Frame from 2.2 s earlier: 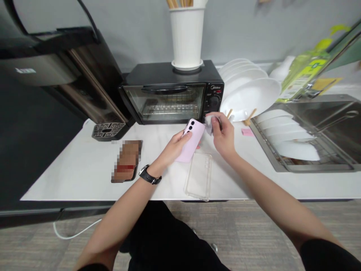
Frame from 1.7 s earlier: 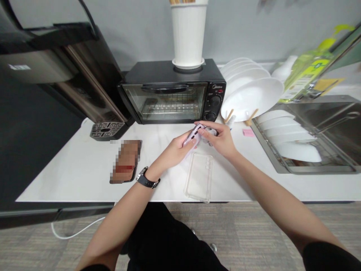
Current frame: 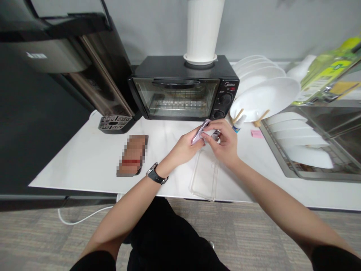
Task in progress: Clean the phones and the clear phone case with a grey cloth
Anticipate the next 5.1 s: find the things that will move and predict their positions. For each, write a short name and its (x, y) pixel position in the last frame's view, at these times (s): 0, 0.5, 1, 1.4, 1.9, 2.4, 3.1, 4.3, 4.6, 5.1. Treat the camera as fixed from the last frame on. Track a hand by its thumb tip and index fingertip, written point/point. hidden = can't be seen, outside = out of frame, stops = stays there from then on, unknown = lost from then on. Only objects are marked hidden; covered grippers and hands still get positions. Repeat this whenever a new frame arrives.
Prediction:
pink smartphone: (200, 132) (198, 132) (195, 144) (207, 167) (206, 172) (206, 175) (207, 175) (206, 173) (207, 172) (208, 169)
grey cloth: (214, 135) (217, 127) (226, 137) (233, 159) (230, 167) (228, 164) (216, 164) (209, 171) (224, 156) (203, 176)
left hand: (208, 139)/(210, 127) (203, 139)/(205, 126) (190, 150)/(187, 147) (200, 176)/(203, 170) (202, 177)/(206, 172) (205, 179)/(208, 173) (205, 179)/(210, 174) (203, 178)/(205, 177) (205, 178)/(207, 173) (201, 178)/(202, 183)
right hand: (203, 131)/(205, 129) (207, 125)/(208, 112) (214, 138)/(213, 135) (224, 157)/(226, 147) (230, 167)/(223, 163) (226, 161)/(215, 156) (222, 170)/(211, 163) (217, 178)/(208, 170) (230, 162)/(220, 155) (210, 182)/(203, 173)

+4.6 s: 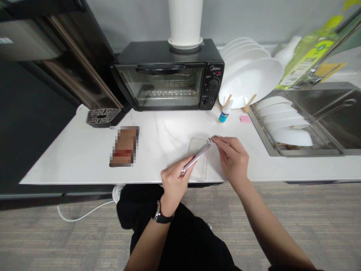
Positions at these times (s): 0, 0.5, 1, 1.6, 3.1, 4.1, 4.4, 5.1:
grey cloth: (212, 140) (191, 159) (193, 157) (207, 142) (203, 143) (204, 143) (209, 138) (189, 162)
left hand: (194, 162)/(196, 157) (191, 162)/(192, 167) (190, 162)/(191, 165) (193, 162)/(194, 157) (193, 162)/(192, 157) (193, 161)/(194, 156) (193, 162)/(195, 155) (185, 164)/(187, 173)
right hand: (217, 145)/(207, 139) (199, 165)/(190, 155) (201, 164)/(193, 154) (213, 150)/(205, 140) (210, 150)/(201, 141) (210, 151)/(201, 143) (214, 144)/(206, 137) (195, 171)/(185, 163)

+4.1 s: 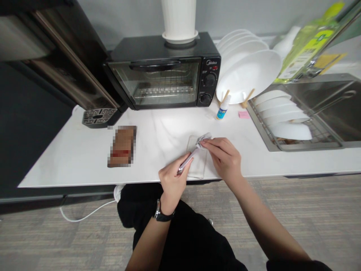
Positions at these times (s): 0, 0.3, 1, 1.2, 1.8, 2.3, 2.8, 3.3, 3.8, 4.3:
pink smartphone: (192, 155) (193, 154) (194, 151) (192, 155) (193, 155) (197, 148) (191, 157) (192, 155) (196, 149) (197, 148)
grey cloth: (202, 141) (207, 136) (187, 160) (195, 149) (206, 139) (185, 160) (196, 148) (205, 136) (186, 159) (186, 160)
left hand: (191, 159)/(193, 154) (191, 160)/(194, 153) (184, 162)/(185, 172) (189, 160)/(191, 159) (192, 160)/(195, 154) (183, 162)/(186, 177) (191, 161)/(197, 154) (192, 160)/(198, 152) (184, 161)/(184, 174) (183, 163)/(183, 173)
right hand: (208, 148)/(199, 141) (212, 141)/(203, 135) (194, 169)/(183, 162) (202, 158)/(192, 151) (210, 146)/(202, 138) (193, 171)/(180, 165) (206, 155)/(194, 152) (212, 144)/(202, 137) (193, 168)/(181, 158) (194, 167)/(183, 162)

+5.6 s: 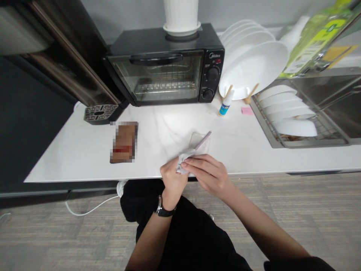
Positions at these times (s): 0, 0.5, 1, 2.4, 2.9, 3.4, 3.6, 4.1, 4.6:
pink smartphone: (199, 145) (193, 153) (193, 152) (195, 148) (192, 154) (200, 150) (200, 150) (200, 146) (193, 153)
grey cloth: (186, 161) (204, 137) (206, 134) (215, 130) (216, 142) (236, 134) (229, 135) (212, 133) (205, 138)
left hand: (182, 160)/(183, 173) (193, 156)/(194, 152) (193, 156)/(193, 152) (192, 156)/(192, 152) (203, 153)/(199, 146) (204, 150)/(208, 141) (207, 149)/(211, 138) (205, 145)/(208, 139) (199, 145)/(200, 155)
right hand: (192, 170)/(182, 162) (210, 144)/(199, 140) (211, 143)/(203, 134) (221, 135)/(212, 128) (205, 140)/(200, 138) (226, 132)/(226, 124) (224, 135)/(223, 125) (220, 142)/(210, 133) (212, 152)/(201, 145)

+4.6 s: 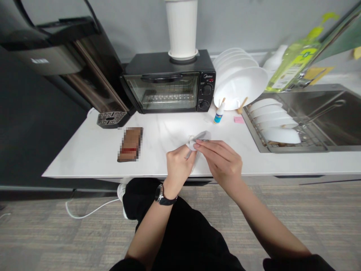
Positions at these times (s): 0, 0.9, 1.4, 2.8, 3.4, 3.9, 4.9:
pink smartphone: (190, 154) (191, 152) (191, 151) (190, 153) (194, 147) (189, 154) (194, 148)
grey cloth: (197, 140) (200, 139) (200, 138) (199, 139) (203, 135) (197, 141) (202, 135)
left hand: (194, 147)/(195, 156) (196, 146)/(197, 153) (196, 146)/(197, 153) (195, 145)/(195, 156) (199, 146)/(202, 139) (192, 147)/(193, 159) (199, 146)/(201, 139)
right hand: (204, 152)/(193, 144) (204, 151)/(194, 141) (205, 149)/(194, 142) (203, 151)/(193, 143) (211, 140)/(201, 133) (200, 155)/(189, 146) (210, 141)/(201, 133)

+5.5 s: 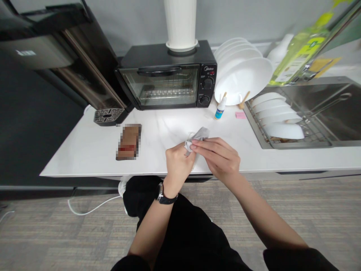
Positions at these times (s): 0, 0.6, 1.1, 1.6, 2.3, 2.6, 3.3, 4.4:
pink smartphone: (188, 153) (195, 145) (188, 153) (194, 146) (190, 148) (187, 152) (192, 143) (193, 143)
grey cloth: (197, 137) (203, 130) (198, 137) (205, 130) (199, 134) (198, 138) (200, 128) (205, 128)
left hand: (191, 145)/(192, 157) (199, 143)/(203, 135) (191, 145)/(191, 159) (200, 143)/(201, 136) (195, 142)/(198, 148) (194, 143)/(193, 157) (197, 141)/(200, 133) (198, 141)/(200, 134)
right hand: (201, 153)/(189, 146) (211, 138)/(202, 129) (200, 154)/(189, 149) (210, 139)/(201, 132) (201, 146)/(193, 135) (199, 152)/(188, 148) (207, 136)/(199, 125) (211, 135)/(205, 127)

